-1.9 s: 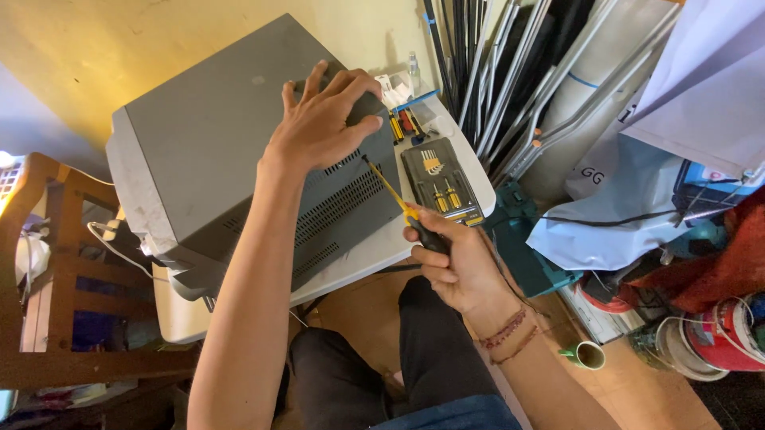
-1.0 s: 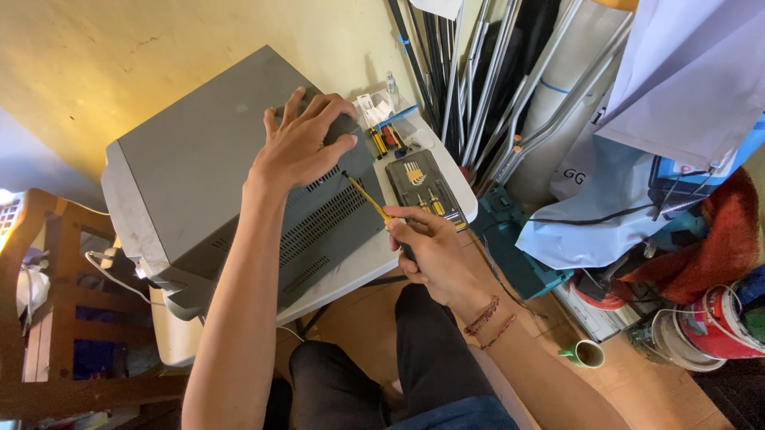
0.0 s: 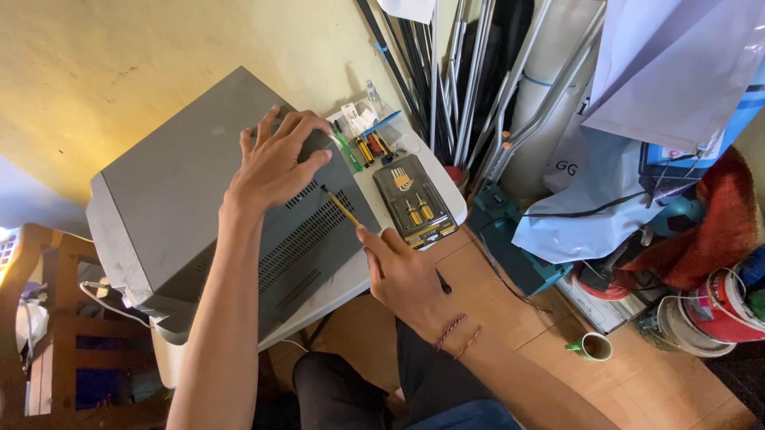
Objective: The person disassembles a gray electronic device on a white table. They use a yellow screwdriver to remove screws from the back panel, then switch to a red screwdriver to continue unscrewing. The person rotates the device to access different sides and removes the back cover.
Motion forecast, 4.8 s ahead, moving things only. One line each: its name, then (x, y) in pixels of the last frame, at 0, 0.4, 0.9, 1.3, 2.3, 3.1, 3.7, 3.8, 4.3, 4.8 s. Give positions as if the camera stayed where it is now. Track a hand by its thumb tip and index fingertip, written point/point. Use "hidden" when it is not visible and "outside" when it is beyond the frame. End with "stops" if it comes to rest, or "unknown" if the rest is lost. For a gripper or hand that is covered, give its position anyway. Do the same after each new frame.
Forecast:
yellow-shaft screwdriver with black grip: (365, 233) (374, 234) (369, 233) (360, 237) (422, 207) hidden hidden hidden hidden (412, 186)
yellow-handled screwdriver with silver shaft: (362, 148) (362, 148) (362, 148) (362, 148) (362, 148) (362, 148) (357, 145) (356, 144) (352, 142) (378, 213)
left hand: (325, 158)/(328, 134) (326, 160)/(327, 136) (325, 157)/(325, 133) (325, 158)/(324, 133) (326, 158)/(319, 123) (314, 177)/(310, 136) (311, 186)/(305, 146) (309, 184)/(304, 146) (312, 158)/(306, 114) (294, 148)/(293, 114)
right hand: (371, 255)/(361, 228) (374, 238)/(366, 226) (368, 237)/(364, 230) (359, 251)/(363, 230) (421, 212)/(424, 194) (379, 158)/(386, 144) (357, 150)/(367, 147) (357, 153)/(367, 149) (348, 148)/(361, 148) (383, 225)/(396, 227)

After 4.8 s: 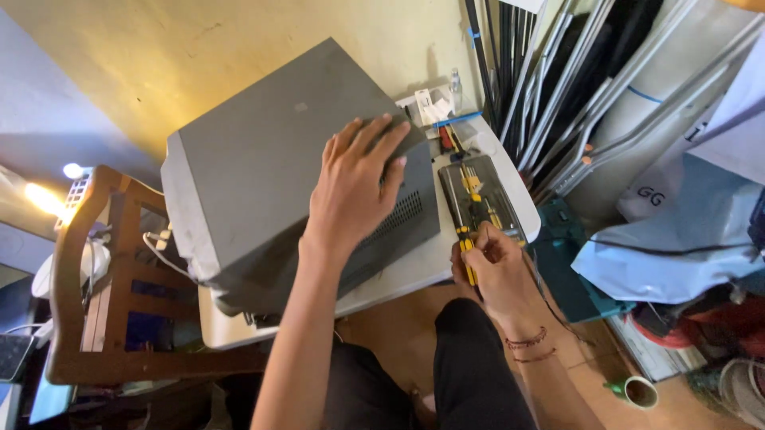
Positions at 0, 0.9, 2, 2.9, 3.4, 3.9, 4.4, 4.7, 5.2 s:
yellow-handled screwdriver with silver shaft: (464, 236) (447, 251) (450, 252) (457, 250) (462, 258) (464, 251) (455, 192) (462, 181) (468, 201)
left hand: (398, 160)/(403, 124) (406, 180)/(386, 133) (403, 181)/(385, 137) (404, 181)/(386, 136) (404, 178)/(384, 132) (410, 176)/(392, 131) (408, 176)/(391, 131) (410, 170)/(393, 127) (416, 180)/(397, 126)
right hand: (466, 249)/(482, 255) (449, 257)/(448, 250) (443, 259)/(446, 251) (454, 252)/(452, 246) (465, 262)/(466, 253) (462, 255)/(470, 245) (414, 193)/(444, 175) (420, 187)/(448, 169) (462, 207)/(467, 181)

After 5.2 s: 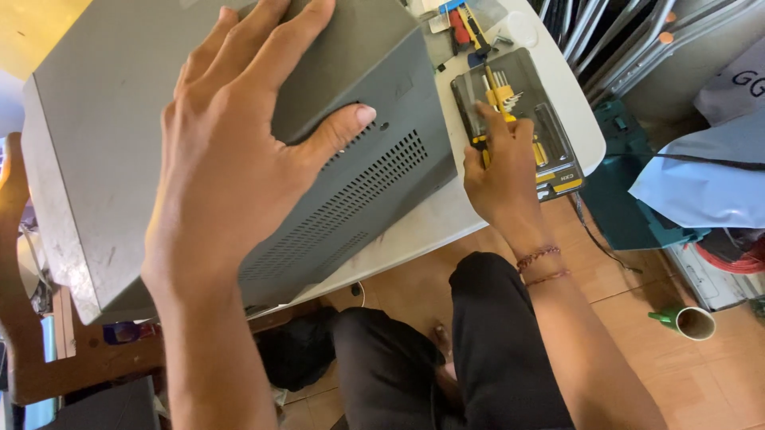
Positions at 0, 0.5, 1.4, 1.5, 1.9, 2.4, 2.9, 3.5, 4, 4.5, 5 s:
yellow-handled screwdriver with silver shaft: (480, 137) (480, 124) (456, 151) (456, 151) (456, 151) (456, 151) (456, 151) hidden hidden hidden hidden
red-handled screwdriver: (459, 27) (459, 27) (459, 27) (459, 27) (463, 32) (486, 54) (497, 147) (427, 172) (423, 167) (413, 160) (418, 163)
left hand: (374, 117)/(322, 1) (368, 114)/outside (376, 141)/(339, 24) (366, 150)/(330, 32) (360, 173)/(322, 62) (378, 126)/(337, 9) (384, 113)/outside (384, 115)/outside (382, 115)/outside (387, 102)/outside (385, 105)/outside
right hand: (471, 148)/(479, 107) (475, 158)/(460, 138) (488, 87)/(484, 73) (481, 65)/(483, 58) (457, 68)/(466, 55) (479, 68)/(488, 65) (501, 179)/(497, 162) (429, 188)/(418, 168) (421, 181)/(413, 163) (412, 177)/(421, 146) (406, 154)/(417, 157)

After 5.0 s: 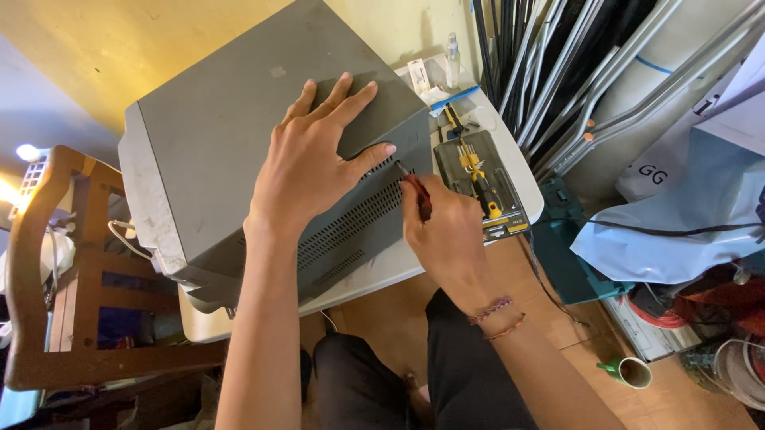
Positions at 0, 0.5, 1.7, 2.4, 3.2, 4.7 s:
right hand: (406, 186)/(413, 189) (403, 176)/(417, 193) (405, 189)/(420, 181) (413, 183)/(423, 201) (397, 192)/(410, 192) (400, 185)/(414, 195)

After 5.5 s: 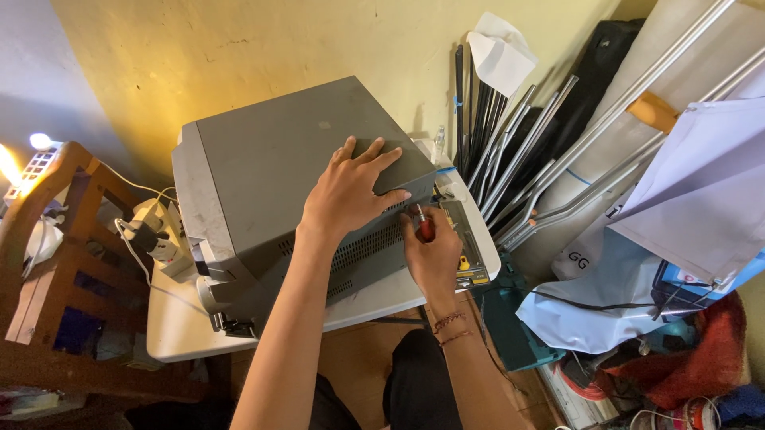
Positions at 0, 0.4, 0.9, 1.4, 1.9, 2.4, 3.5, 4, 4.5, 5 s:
red-handled screwdriver: (426, 227) (419, 220) (418, 220) (449, 240) (446, 268) (453, 260) (466, 231) (450, 241) (370, 277) (314, 295)
black and yellow tool set package: (463, 245) (463, 245) (463, 245) (463, 245) (463, 245) (461, 230) (460, 228) (467, 234) stops
left hand: (406, 198)/(396, 150) (406, 198)/(397, 149) (408, 198)/(397, 149) (408, 197)/(397, 149) (411, 198)/(399, 150) (411, 197)/(400, 149) (410, 195)/(401, 145) (397, 195)/(385, 158) (321, 233)/(310, 190) (269, 204)/(288, 198)
right hand: (406, 219)/(414, 216) (407, 212)/(413, 209) (405, 216)/(413, 211) (432, 232)/(442, 225) (435, 264)/(441, 254) (443, 256)/(450, 249) (463, 234)/(462, 221) (454, 236)/(439, 231) (364, 275)/(359, 269) (300, 295)/(305, 286)

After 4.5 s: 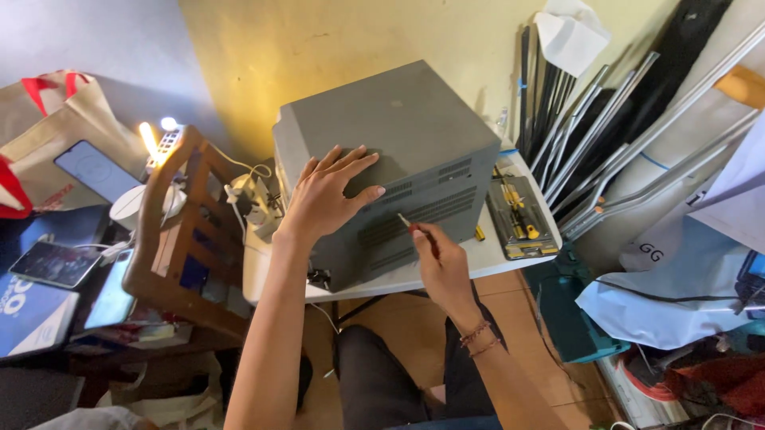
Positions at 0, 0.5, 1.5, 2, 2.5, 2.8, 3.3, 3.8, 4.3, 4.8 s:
red-handled screwdriver: (421, 235) (371, 248) (368, 245) (363, 243) (358, 254) (366, 245) stops
left hand: (382, 191)/(373, 155) (341, 162)/(354, 161) (344, 165)/(355, 162) (344, 166)/(353, 162) (339, 171)/(351, 167) (323, 188)/(333, 179) stops
right hand: (416, 232)/(410, 229) (360, 245)/(362, 240) (359, 240)/(360, 246) (352, 238)/(359, 244) (358, 236)/(353, 254) (353, 232)/(366, 243) (366, 229)/(362, 240) (363, 225)/(356, 240) (365, 228)/(360, 238) (369, 228)/(353, 239)

